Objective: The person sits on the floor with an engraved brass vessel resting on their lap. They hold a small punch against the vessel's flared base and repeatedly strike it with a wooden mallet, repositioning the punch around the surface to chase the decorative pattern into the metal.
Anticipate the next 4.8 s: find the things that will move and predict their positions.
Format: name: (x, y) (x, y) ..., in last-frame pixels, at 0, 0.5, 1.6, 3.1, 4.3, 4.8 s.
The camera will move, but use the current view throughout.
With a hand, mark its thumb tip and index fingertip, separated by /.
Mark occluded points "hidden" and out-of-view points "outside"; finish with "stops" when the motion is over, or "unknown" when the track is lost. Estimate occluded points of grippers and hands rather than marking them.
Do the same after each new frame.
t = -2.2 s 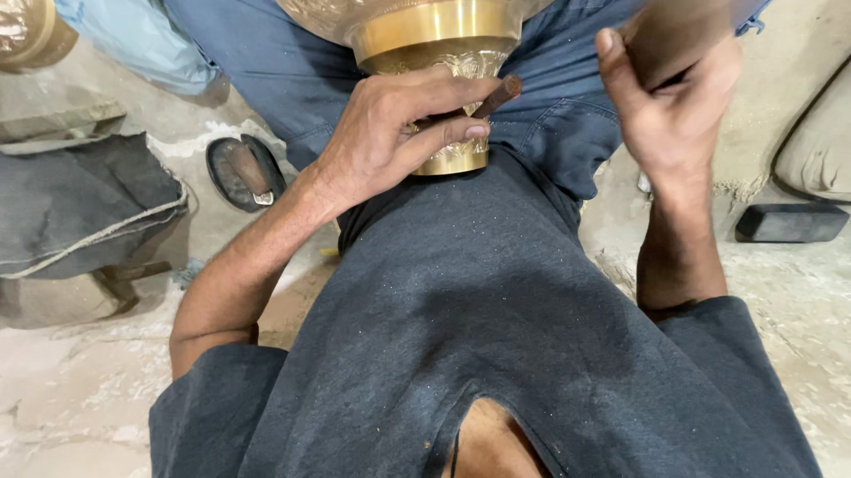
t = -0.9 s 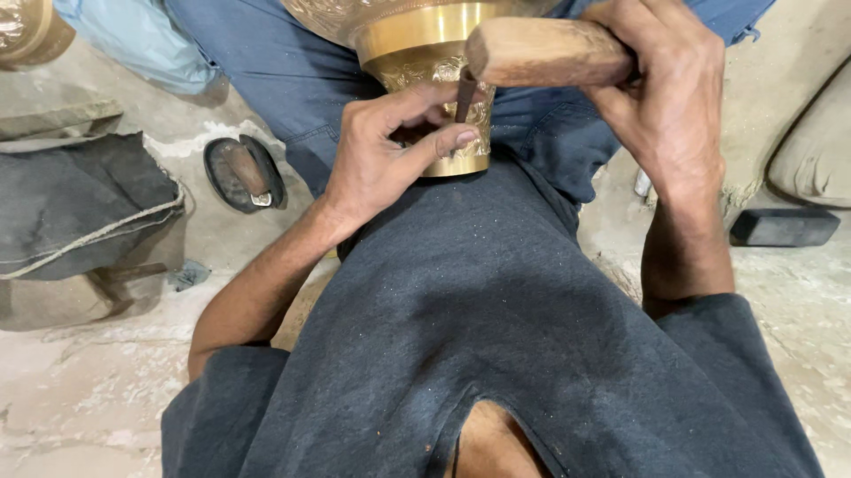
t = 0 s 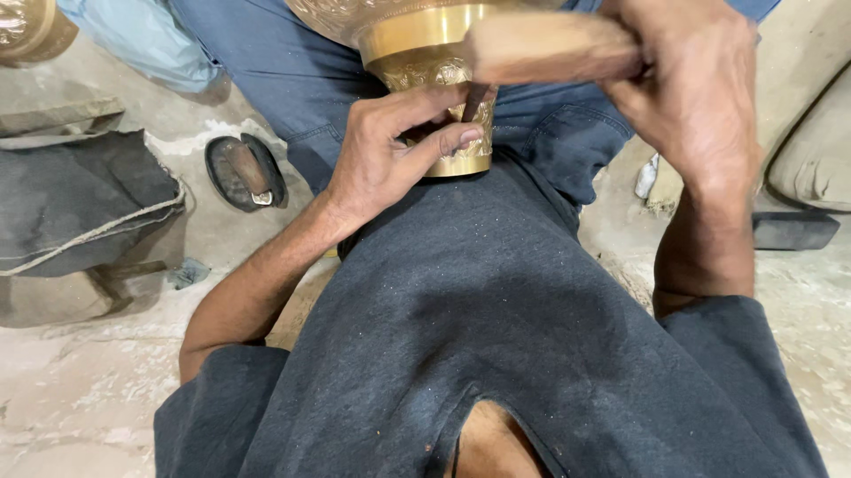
engraved brass vessel: (436, 50) (436, 50) (436, 50) (436, 50) (459, 21) (465, 12)
wooden mallet stick: (569, 46) (596, 30) (577, 35) (549, 75) (616, 96) (616, 96)
left hand: (472, 138)/(471, 96) (472, 139)/(473, 95) (473, 138)/(477, 95) (457, 141)/(466, 113) outside unknown
right hand: (603, 58)/(615, 28) (593, 68)/(608, 48) (598, 67)/(609, 60) (605, 64)/(619, 33) (471, 107)/(469, 86) (508, 96)/(432, 90)

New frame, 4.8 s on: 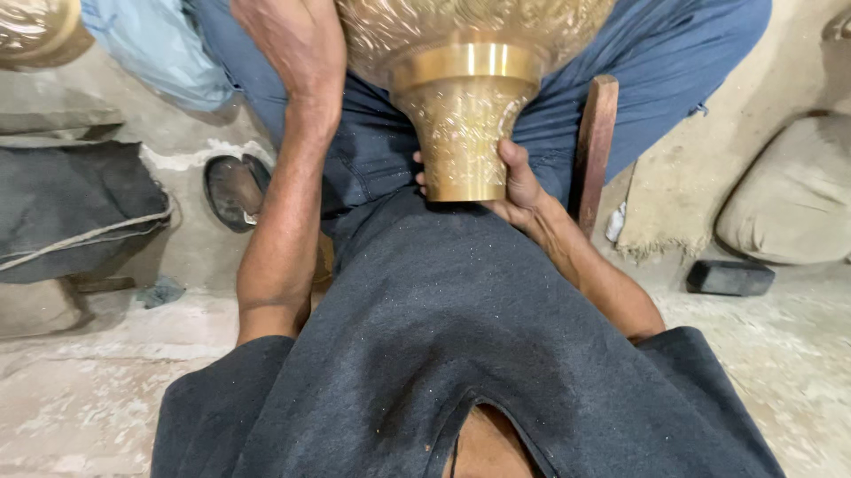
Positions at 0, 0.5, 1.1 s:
engraved brass vessel: (467, 66) (446, 78) (455, 78)
wooden mallet stick: (594, 150) (594, 150) (612, 116)
right hand: (501, 140)/(429, 131) (480, 159)/(471, 137) (577, 129)/(632, 103)

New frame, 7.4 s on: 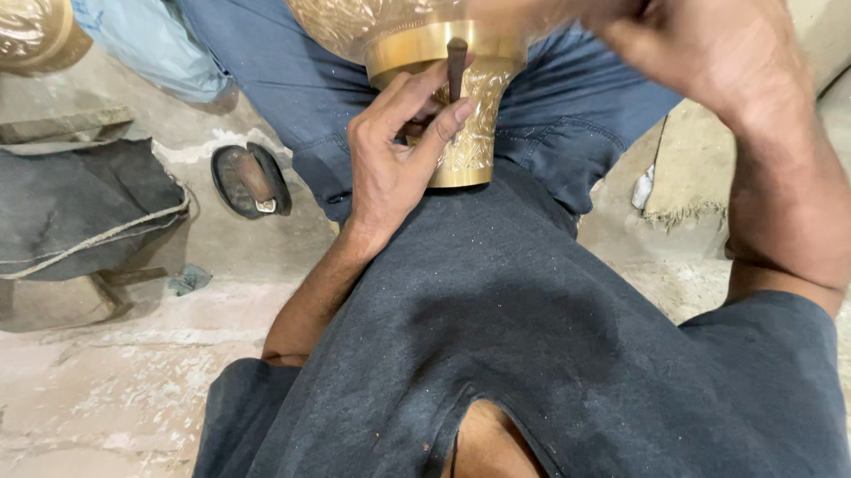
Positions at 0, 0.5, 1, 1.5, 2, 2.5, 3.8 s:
small metal punch: (455, 77) (458, 77) (459, 89) (471, 93) (471, 90) (472, 89) (477, 88)
wooden mallet stick: hidden (631, 9) (598, 22) (555, 52) (620, 27) (607, 34) (579, 38)
left hand: (468, 112)/(455, 59) (468, 112)/(452, 63) (471, 127)/(460, 77) (469, 134)/(467, 87) (469, 127)/(464, 82) (469, 128)/(465, 86) (471, 128)/(471, 84)

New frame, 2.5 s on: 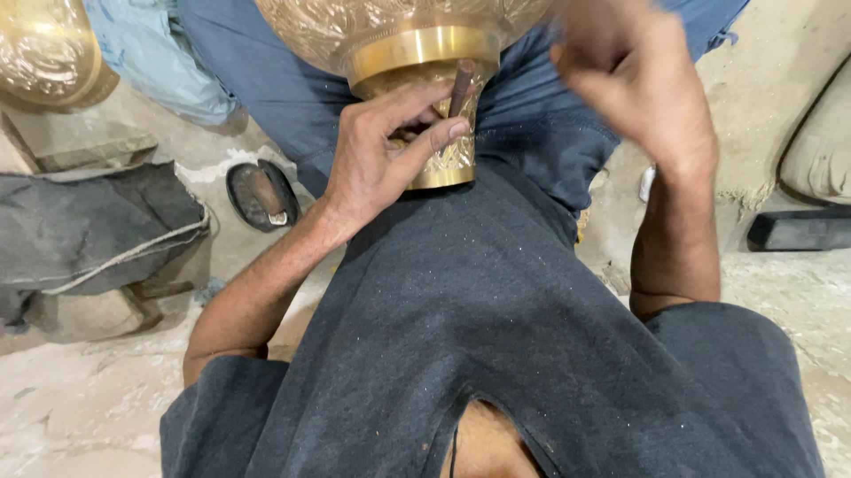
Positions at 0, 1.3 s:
wooden mallet stick: (592, 27) (564, 33)

